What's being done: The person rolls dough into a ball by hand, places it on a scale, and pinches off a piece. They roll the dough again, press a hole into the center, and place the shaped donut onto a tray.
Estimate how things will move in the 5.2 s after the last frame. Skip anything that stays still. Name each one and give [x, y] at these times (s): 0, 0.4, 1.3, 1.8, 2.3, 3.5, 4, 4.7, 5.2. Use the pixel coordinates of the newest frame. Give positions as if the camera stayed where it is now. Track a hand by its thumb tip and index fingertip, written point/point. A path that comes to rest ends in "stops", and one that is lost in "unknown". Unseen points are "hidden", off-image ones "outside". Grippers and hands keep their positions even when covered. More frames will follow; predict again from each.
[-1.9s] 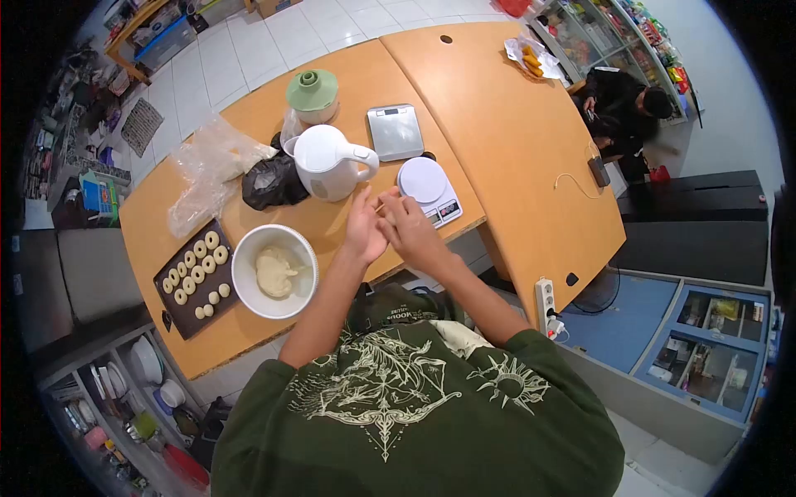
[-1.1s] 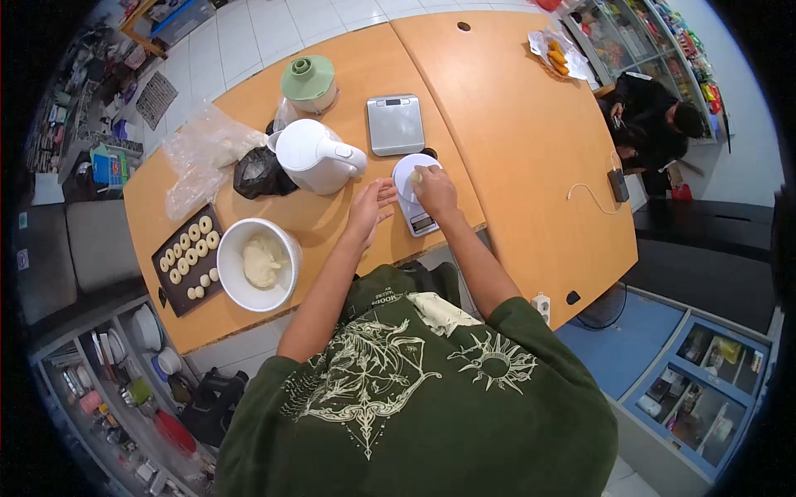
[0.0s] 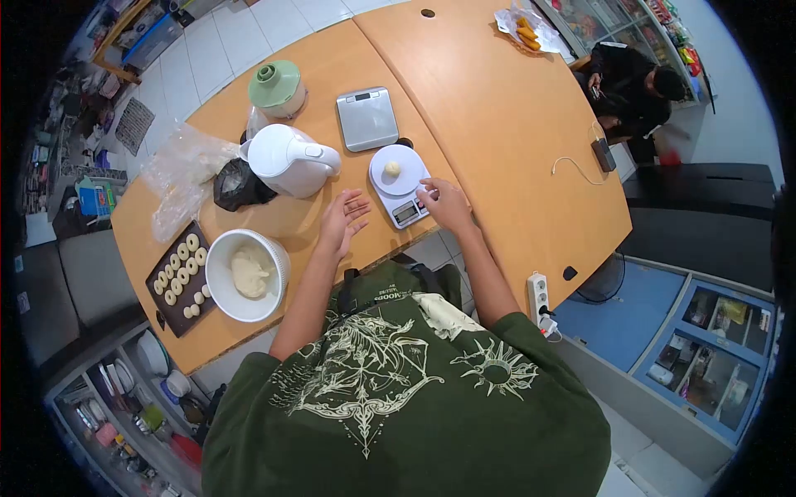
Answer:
small pale dough piece: [392, 169] [391, 169] [350, 197] [263, 256] [220, 285] [200, 302] [194, 303] [200, 301] hidden
left hand: [345, 188]/[359, 190] [343, 189]/[356, 184] [335, 197]/[346, 189] [272, 245]/[278, 236] [227, 272]/[228, 268] [199, 280]/[202, 275] [192, 286]/[197, 279] [186, 276]/[193, 274] [181, 290]/[205, 261]
right hand: [417, 190]/[423, 178] [390, 176]/[393, 156] [354, 199]/[358, 182] [269, 255]/[273, 240] [223, 277]/[229, 265] [235, 263]/[235, 253] [192, 278]/[195, 264] [166, 270]/[175, 262] [204, 316]/[185, 297]

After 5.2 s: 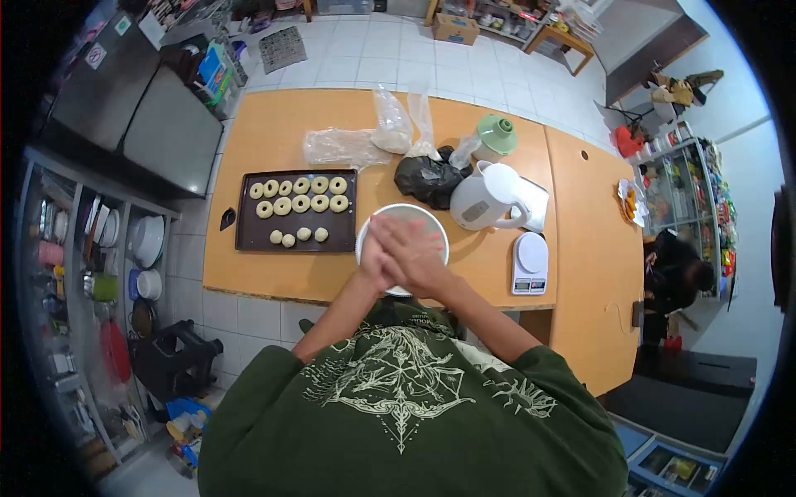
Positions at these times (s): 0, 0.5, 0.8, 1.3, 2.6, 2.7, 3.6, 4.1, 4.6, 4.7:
left hand: [378, 214]/[415, 213] [400, 214]/[459, 229] [401, 216]/[462, 231] [400, 203]/[443, 214] [378, 218]/[442, 231] [368, 206]/[438, 215] [387, 219]/[443, 225] [385, 210]/[438, 219] [391, 216]/[430, 219] [388, 214]/[427, 216]
right hand: [384, 253]/[378, 222] [383, 256]/[393, 213] [392, 250]/[401, 215] [400, 247]/[399, 205] [370, 263]/[380, 224] [366, 276]/[373, 230] [390, 255]/[399, 216] [379, 259]/[384, 219] [394, 250]/[396, 210] [389, 247]/[394, 212]

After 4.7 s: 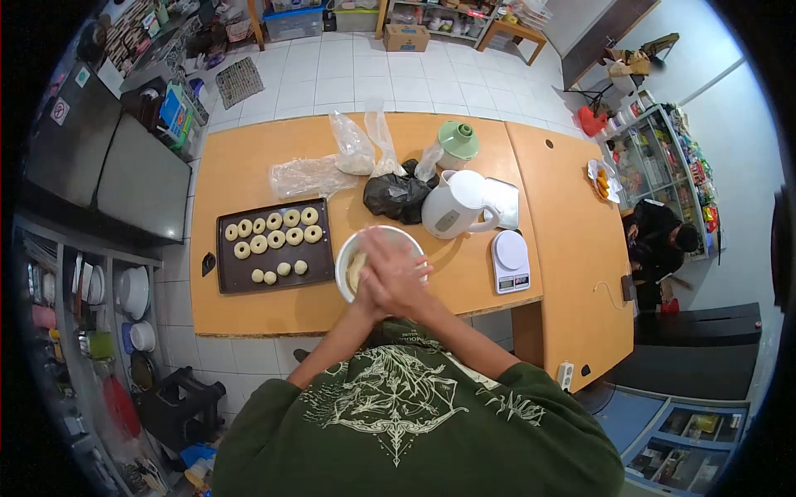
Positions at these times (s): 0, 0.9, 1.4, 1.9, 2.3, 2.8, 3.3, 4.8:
small pale dough piece: hidden hidden hidden [372, 263] [377, 264] [405, 263] [432, 261] [520, 246]
left hand: [360, 241]/[398, 235] [361, 243]/[416, 245] [357, 238]/[408, 224] [358, 243]/[406, 244] [349, 247]/[398, 240] [350, 242]/[386, 236] [409, 243]/[426, 242] [512, 241]/[511, 248]
right hand: [366, 274]/[366, 239] [369, 278]/[374, 246] [361, 271]/[353, 242] [372, 264]/[376, 232] [359, 267]/[365, 237] [357, 285]/[358, 258] [424, 265]/[429, 248] [517, 247]/[520, 241]

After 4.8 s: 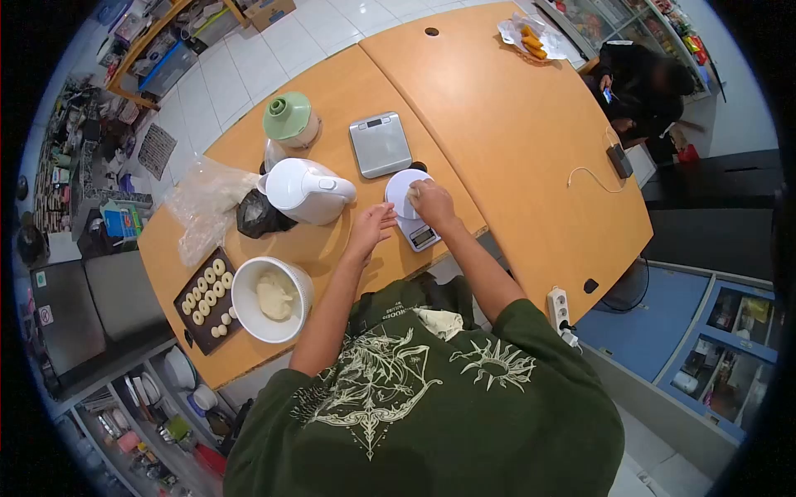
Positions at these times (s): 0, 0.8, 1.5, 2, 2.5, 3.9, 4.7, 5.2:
small pale dough piece: [412, 191] [412, 193] [408, 196] [411, 194] [368, 235] [196, 377] [184, 381] [181, 376]
left hand: [383, 201]/[393, 203] [370, 217]/[384, 218] [338, 242]/[352, 239] [335, 250]/[351, 246] [328, 257]/[344, 252] [175, 354]/[174, 328] [160, 359]/[160, 331] [159, 354]/[157, 326]
right hand: [410, 193]/[413, 183] [439, 201]/[442, 193] [408, 202]/[407, 183] [410, 197]/[410, 183] [366, 240]/[366, 222] [218, 387]/[195, 366] [209, 389]/[181, 366] [208, 390]/[187, 374]

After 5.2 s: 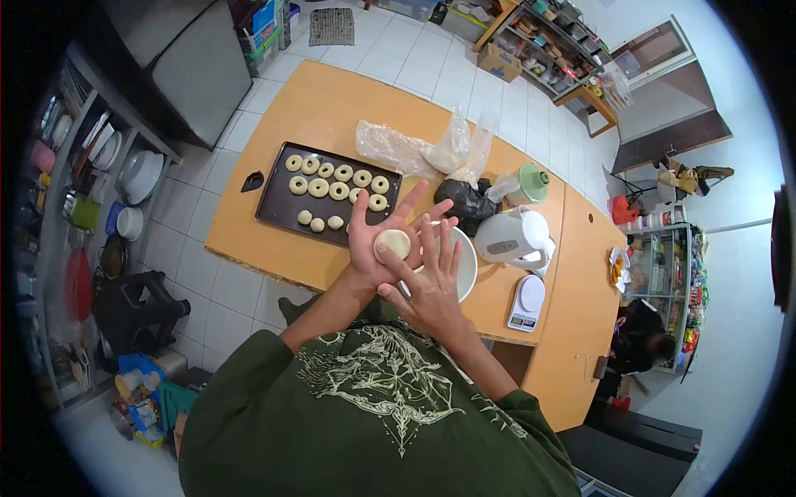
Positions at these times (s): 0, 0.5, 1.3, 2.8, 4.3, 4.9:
small pale dough piece: [393, 245] [412, 255] [412, 255] [410, 254] [409, 248] [403, 249]
left hand: [362, 187]/[428, 180] [387, 195]/[453, 198] [388, 196]/[451, 200] [388, 197]/[449, 200] [380, 192]/[444, 191] [375, 188]/[442, 185]
right hand: [380, 286]/[381, 247] [398, 304]/[403, 263] [394, 292]/[403, 250] [401, 281]/[411, 242] [391, 288]/[396, 248] [403, 292]/[410, 253]

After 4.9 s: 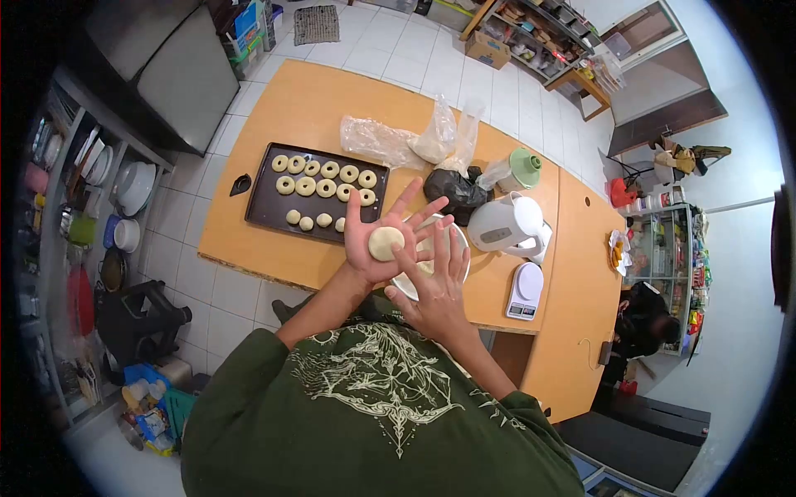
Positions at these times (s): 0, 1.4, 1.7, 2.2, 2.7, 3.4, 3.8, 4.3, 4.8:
small pale dough piece: [386, 244] [394, 253] [390, 245] [396, 249] [394, 246] [394, 248] [396, 251] [399, 255] [420, 239]
left hand: [353, 183]/[422, 175] [362, 188]/[432, 188] [359, 187]/[428, 183] [366, 193]/[434, 191] [361, 194]/[426, 190] [361, 190]/[429, 186] [360, 188]/[428, 187] [383, 196]/[430, 208] [420, 244]/[417, 240]
right hand: [388, 287]/[393, 247] [384, 284]/[399, 245] [379, 282]/[395, 245] [380, 281]/[399, 247] [383, 276]/[397, 240] [386, 281]/[397, 250] [398, 271]/[401, 250] [406, 252]/[410, 237] [423, 240]/[432, 224]

